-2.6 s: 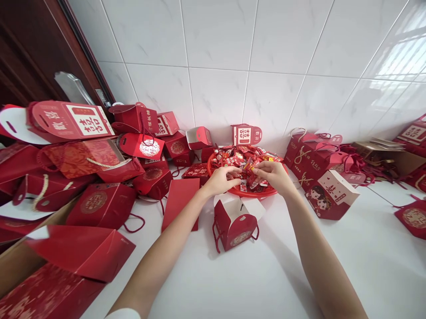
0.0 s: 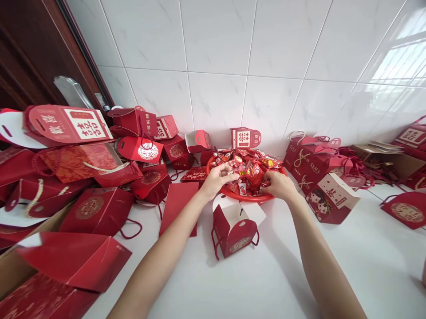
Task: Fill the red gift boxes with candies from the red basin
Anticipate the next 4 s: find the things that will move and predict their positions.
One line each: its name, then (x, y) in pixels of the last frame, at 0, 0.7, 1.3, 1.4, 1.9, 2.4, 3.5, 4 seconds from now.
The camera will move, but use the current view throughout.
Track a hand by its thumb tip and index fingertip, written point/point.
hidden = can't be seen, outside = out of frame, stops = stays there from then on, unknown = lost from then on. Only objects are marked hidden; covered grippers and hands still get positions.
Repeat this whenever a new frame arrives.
pinkish red wrapped candy: hidden hidden (264, 163) (254, 161) (242, 168) (230, 176) hidden hidden
left hand: (242, 176)/(229, 175) (242, 176)/(229, 173) (240, 176)/(240, 171) (240, 176)/(241, 171) (239, 170)/(240, 170) (244, 187)/(241, 174) (242, 178)/(236, 174) (239, 177)/(234, 172)
right hand: (263, 189)/(264, 183) (271, 170)/(274, 176) (265, 156)/(271, 164) (258, 162)/(263, 167) (248, 180)/(244, 181) (242, 176)/(246, 168) (240, 177)/(245, 175) (246, 172)/(249, 167)

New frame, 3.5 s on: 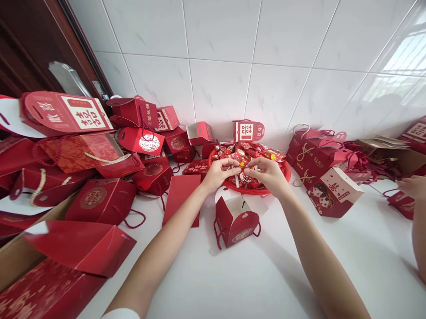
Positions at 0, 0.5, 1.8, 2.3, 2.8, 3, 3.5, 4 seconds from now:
orange-red wrapped candy: hidden hidden hidden hidden hidden (270, 174) (255, 179) (243, 180)
left hand: (245, 171)/(239, 166) (242, 170)/(237, 165) (236, 169)/(237, 164) (238, 172)/(239, 162) (238, 173)/(239, 162) (238, 174)/(239, 162) (239, 172)/(239, 163) (244, 181)/(238, 170)
right hand: (243, 170)/(248, 168) (249, 165)/(253, 160) (244, 179)/(241, 177) (286, 175)/(275, 173) (274, 179)/(265, 169) (273, 177)/(266, 173) (257, 176)/(256, 181) (244, 177)/(243, 170)

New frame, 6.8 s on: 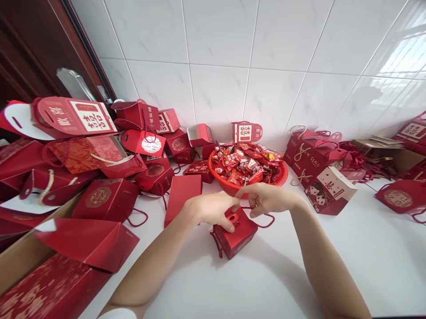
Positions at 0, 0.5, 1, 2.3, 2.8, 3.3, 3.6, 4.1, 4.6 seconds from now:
left hand: (234, 232)/(232, 216) (230, 237)/(234, 217) (239, 225)/(237, 224) (233, 216)/(231, 220) unknown
right hand: (250, 220)/(238, 205) (247, 226)/(242, 222) (251, 216)/(250, 217) (246, 216)/(242, 217) (245, 216)/(242, 217) unknown

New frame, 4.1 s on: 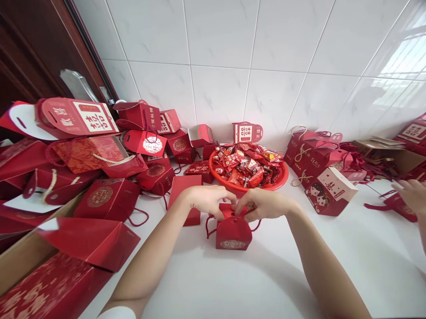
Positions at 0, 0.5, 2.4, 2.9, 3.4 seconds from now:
red gift box with gold emblem and cord handles: (234, 229) (237, 227) hidden (362, 194) (360, 195)
left hand: (222, 220)/(232, 211) (239, 191)/(244, 178) (243, 179)/(240, 177) stops
right hand: (248, 220)/(237, 221) (247, 203)/(244, 197) unknown

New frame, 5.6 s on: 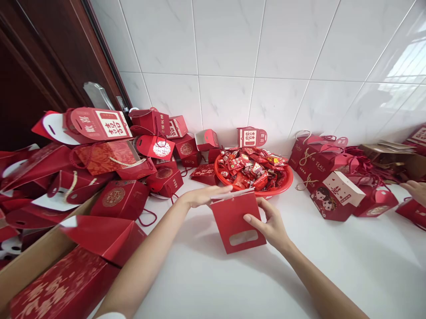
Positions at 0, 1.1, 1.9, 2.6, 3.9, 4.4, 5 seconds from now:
plain red gift box with oblong window: (238, 222) (236, 212) stops
left hand: (233, 191)/(229, 196) (238, 188)/(235, 192) (237, 169)/(236, 174) (243, 179)/(247, 175) (240, 177)/(245, 172) (222, 168)/(228, 160) (226, 174)/(230, 174)
right hand: (244, 214)/(245, 205) (250, 209)/(252, 197) (249, 178)/(249, 170) (251, 178)/(252, 176) (251, 178)/(248, 164) (255, 175)/(257, 169) (262, 164)/(267, 164)

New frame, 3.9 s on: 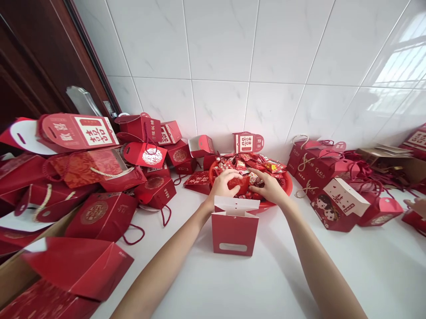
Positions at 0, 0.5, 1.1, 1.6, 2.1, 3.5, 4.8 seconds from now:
left hand: (237, 185)/(243, 180) (218, 176)/(224, 167) (222, 183)/(227, 182) (225, 180)/(230, 178) (231, 180)/(231, 174) (228, 187)/(235, 187) (249, 177)/(248, 158)
right hand: (249, 187)/(246, 171) (253, 183)/(255, 176) (260, 172)/(266, 172) (265, 169)/(269, 165) (264, 170)/(268, 165) (267, 169)/(270, 167) (272, 169)/(277, 168)

